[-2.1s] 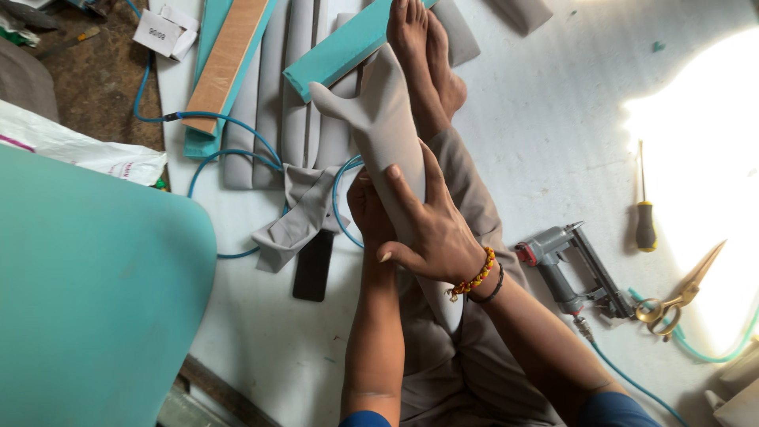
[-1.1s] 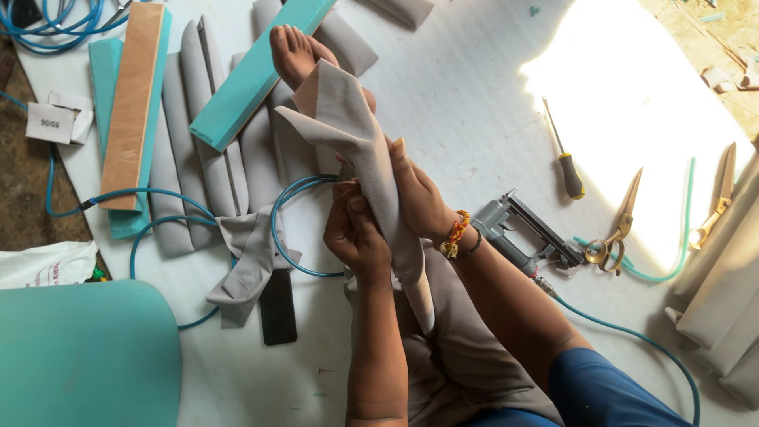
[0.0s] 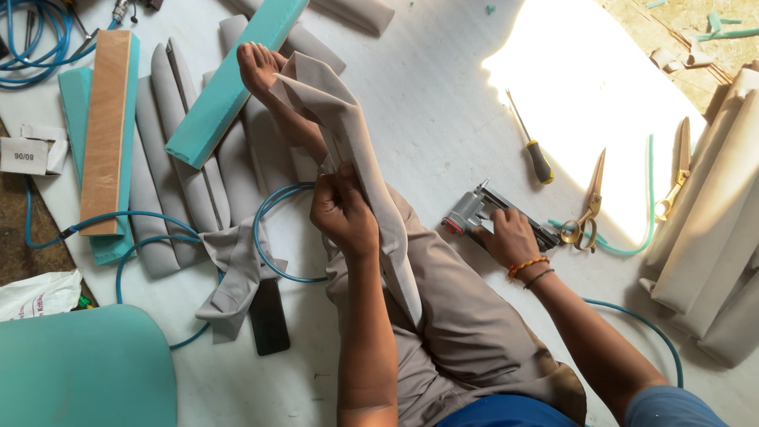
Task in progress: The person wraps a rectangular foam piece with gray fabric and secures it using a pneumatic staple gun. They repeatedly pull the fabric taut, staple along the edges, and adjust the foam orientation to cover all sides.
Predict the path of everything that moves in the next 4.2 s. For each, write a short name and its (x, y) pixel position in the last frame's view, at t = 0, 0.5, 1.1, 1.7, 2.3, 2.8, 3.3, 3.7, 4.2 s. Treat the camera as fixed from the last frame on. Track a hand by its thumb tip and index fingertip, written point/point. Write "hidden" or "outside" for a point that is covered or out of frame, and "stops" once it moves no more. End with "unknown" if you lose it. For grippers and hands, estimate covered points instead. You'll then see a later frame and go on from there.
gray fabric-wrapped foam panel: (369, 184) (422, 156) (441, 148) (400, 151) (313, 192) (304, 198) (278, 204) (267, 207) (273, 162)
gray and red pneumatic staple gun: (492, 218) (516, 227) (488, 203) (535, 202) (502, 229) (505, 235) stops
left hand: (344, 170)/(356, 191) (429, 154)/(418, 187) (465, 152)/(447, 178) (384, 149)/(386, 168) (278, 198)/(305, 205) (298, 223)/(301, 234) (270, 246)/(291, 239) (260, 249)/(279, 235) (288, 229)/(288, 193)
right hand: (474, 231)/(494, 220) (506, 255)/(519, 235) (513, 240)/(513, 205) (529, 241)/(557, 200) (482, 255)/(489, 246) (355, 199)/(341, 190) (341, 207)/(319, 211) (312, 190)/(283, 210) (339, 173)/(313, 150)

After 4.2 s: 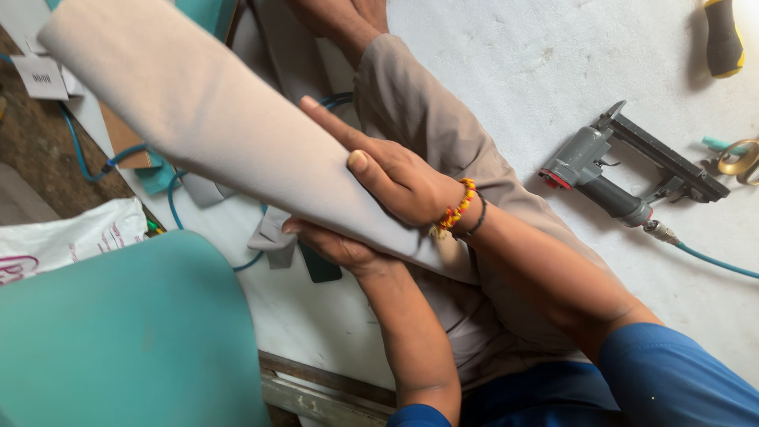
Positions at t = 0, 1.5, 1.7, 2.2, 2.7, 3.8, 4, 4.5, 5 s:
gray fabric-wrapped foam panel: (255, 142) (403, 117) (388, 113) (363, 83) (400, 115) (450, 104) (447, 100) (459, 81) (462, 55)
gray and red pneumatic staple gun: (625, 166) (625, 166) (625, 166) (625, 166) (625, 166) (609, 169) (619, 167) (675, 174) (516, 169)
left hand: (293, 240)/(296, 165) (374, 148)/(398, 147) (373, 148)/(396, 164) (380, 146)/(399, 169) (380, 146)/(400, 151) (429, 117)/(430, 155) (432, 111)/(435, 148) (444, 89)/(443, 136) (469, 74)/(464, 114)
right hand: (353, 162)/(317, 105) (415, 60)/(355, 53) (398, 38)/(340, 27) (355, 111)/outside (424, 79)/(363, 79) (558, 181)/(599, 162) (565, 201)/(604, 179) (661, 233)/(679, 183) (568, 256)/(564, 209)

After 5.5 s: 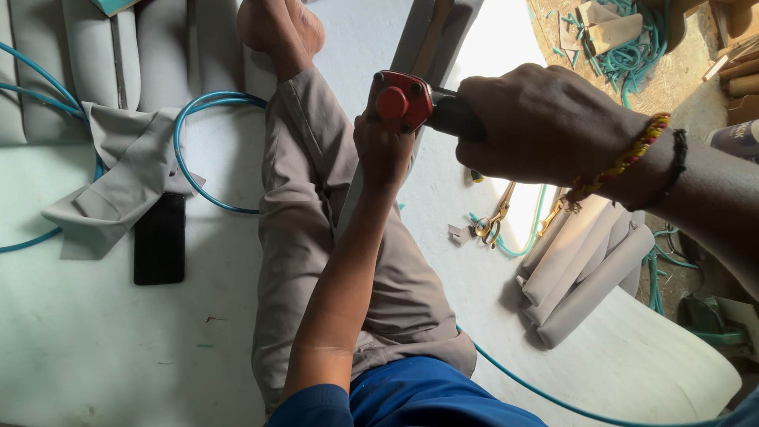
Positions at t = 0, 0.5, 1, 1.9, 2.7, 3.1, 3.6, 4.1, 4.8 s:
gray fabric-wrapped foam panel: (409, 59) (357, 118) (292, 94) (216, 90) (212, 94) (204, 66) (236, 62) (263, 108) (300, 104)
gray and red pneumatic staple gun: (425, 107) (489, 185) (441, 219) (445, 211) stops
left hand: (410, 112)/(405, 110) (337, 95)/(334, 127) (263, 78)/(284, 96) (198, 139)/(209, 128) (208, 155)/(218, 134) (205, 154)/(218, 119) (250, 133)/(262, 118) (252, 131)/(250, 122) (301, 130)/(300, 135)
right hand: (470, 141)/(479, 122) (478, 209)/(491, 196) (419, 239)/(427, 230) (301, 137)/(273, 161) (289, 103)/(241, 114) (281, 91)/(235, 81) (248, 131)/(268, 70) (304, 152)/(306, 105) (303, 160)/(319, 95)

